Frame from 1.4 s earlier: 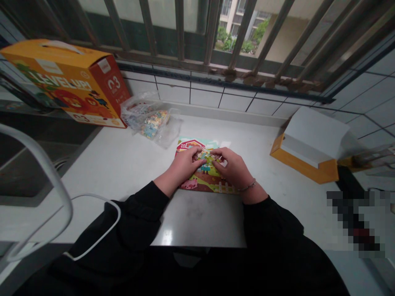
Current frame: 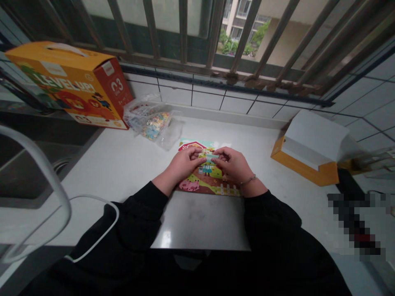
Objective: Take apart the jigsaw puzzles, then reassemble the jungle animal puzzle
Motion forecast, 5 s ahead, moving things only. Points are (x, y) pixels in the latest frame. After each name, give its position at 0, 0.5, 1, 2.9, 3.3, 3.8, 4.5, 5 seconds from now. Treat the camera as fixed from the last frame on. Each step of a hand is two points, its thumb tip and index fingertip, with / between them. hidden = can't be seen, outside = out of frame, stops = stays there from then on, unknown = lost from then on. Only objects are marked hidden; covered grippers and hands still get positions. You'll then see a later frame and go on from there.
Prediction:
stack of loose puzzle pieces: (209, 155) (217, 154) (220, 153) (215, 153) (209, 157) (223, 149) stops
left hand: (205, 160)/(204, 154) (193, 149)/(190, 146) (188, 144)/(185, 136) (209, 164)/(210, 158) (202, 151)/(205, 143) (207, 164)/(211, 155) (198, 152)/(199, 149) (203, 171)/(202, 158)
right hand: (212, 159)/(214, 155) (211, 160)/(214, 156) (214, 155)/(216, 154) (215, 152)/(215, 151) (206, 160)/(207, 152) (221, 146)/(223, 143) (219, 149)/(219, 144) (216, 151)/(219, 149)

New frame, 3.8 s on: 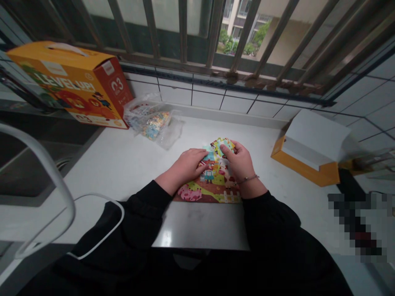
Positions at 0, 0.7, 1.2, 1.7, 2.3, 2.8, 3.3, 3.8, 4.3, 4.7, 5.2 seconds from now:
stack of loose puzzle pieces: (223, 149) (222, 149) (221, 150) (214, 158) (214, 157) (216, 155) (216, 154) (213, 156) (213, 159) (217, 155) (214, 156)
left hand: (207, 163)/(211, 154) (197, 151)/(199, 149) (203, 171)/(201, 158) (200, 173)/(198, 160) (196, 160)/(204, 151) (206, 164)/(203, 160) (206, 163)/(204, 160) (200, 157)/(201, 153) (199, 160)/(205, 156) (199, 154)/(202, 149) (199, 156)/(205, 149)
right hand: (220, 146)/(223, 142) (219, 149)/(219, 143) (216, 151)/(219, 149) (209, 163)/(209, 159) (209, 160)/(211, 157) (218, 147)/(221, 160) (215, 149)/(214, 154) (211, 158)/(213, 153) (207, 168)/(210, 156) (208, 162)/(215, 154) (208, 163)/(213, 153)

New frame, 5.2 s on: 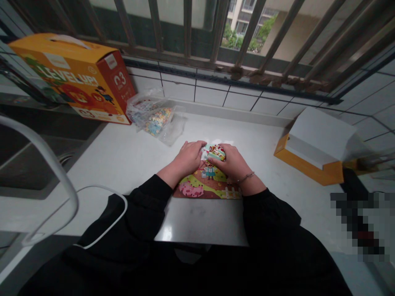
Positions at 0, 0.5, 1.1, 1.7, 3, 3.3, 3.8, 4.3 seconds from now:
farm picture jigsaw puzzle: (209, 182) (209, 182) (209, 182) (209, 182) (217, 163) stops
stack of loose puzzle pieces: (216, 153) (215, 153) (213, 153) (216, 151) (232, 152) (231, 153) (227, 155) (227, 154)
left hand: (201, 153)/(207, 146) (202, 153)/(204, 149) (202, 155)/(204, 147) (204, 152)/(204, 145) (192, 146)/(187, 146) (198, 148)/(194, 144) (203, 158)/(204, 153) (204, 155)/(202, 149)
right hand: (210, 160)/(215, 150) (208, 158)/(217, 154) (207, 160)/(214, 150) (209, 160)/(218, 141) (226, 155)/(231, 147) (225, 156)/(229, 148) (221, 161)/(225, 152) (221, 159)/(226, 150)

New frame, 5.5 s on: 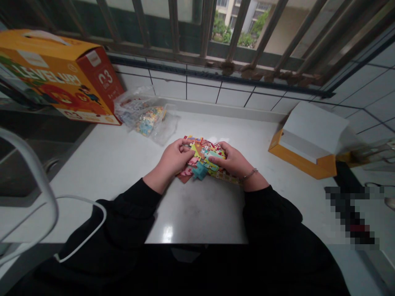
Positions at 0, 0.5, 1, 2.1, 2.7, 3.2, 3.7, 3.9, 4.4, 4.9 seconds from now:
stack of loose puzzle pieces: (216, 155) (216, 154) (211, 156) (221, 152) (213, 154) (210, 157) (211, 154) (211, 156) stops
left hand: (197, 153)/(194, 144) (198, 151)/(196, 146) (200, 153)/(201, 147) unknown
right hand: (208, 159)/(213, 152) (210, 158)/(211, 149) (205, 166)/(206, 151) (213, 158)/(217, 151) (208, 161)/(212, 149) (202, 169)/(204, 150) (203, 164)/(204, 149) (203, 166)/(204, 150) (200, 171)/(203, 150) (201, 169)/(201, 152)

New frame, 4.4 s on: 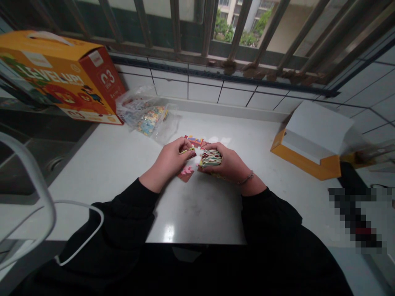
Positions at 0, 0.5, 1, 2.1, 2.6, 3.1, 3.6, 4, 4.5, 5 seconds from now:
stack of loose puzzle pieces: (211, 157) (210, 156) (214, 155) (215, 151) (213, 155) (212, 155) (213, 155) (223, 147) stops
right hand: (201, 171)/(204, 150) (202, 169)/(203, 152) (205, 166)/(208, 153) (206, 162)/(213, 150) (206, 164)/(207, 150) (204, 165)/(206, 150) (206, 164)/(210, 153) (214, 149)/(220, 143) (219, 150)/(211, 145) (218, 147)/(217, 143)

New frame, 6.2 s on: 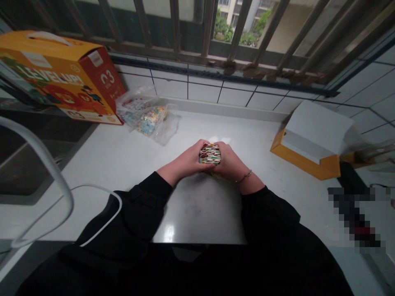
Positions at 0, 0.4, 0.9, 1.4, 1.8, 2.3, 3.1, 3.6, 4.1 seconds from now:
farm picture jigsaw puzzle: (216, 173) (219, 171) (222, 169) (226, 167) (220, 164) (211, 155) (208, 154) (207, 153) hidden
stack of loose puzzle pieces: (210, 154) (211, 155) (234, 144) (243, 145) (243, 144) (240, 143) (222, 153) stops
left hand: (214, 167)/(212, 150) (219, 172)/(212, 145) (216, 174)/(215, 154) (213, 178)/(214, 163) (207, 175)/(207, 158) (196, 161)/(187, 150) (197, 146)/(189, 142) (194, 144)/(190, 146) unknown
right hand: (205, 169)/(210, 149) (203, 169)/(207, 143) (224, 148)/(233, 137) (232, 150)/(243, 139) (234, 147)/(243, 139) (229, 148)/(238, 139) (213, 162)/(217, 148) stops

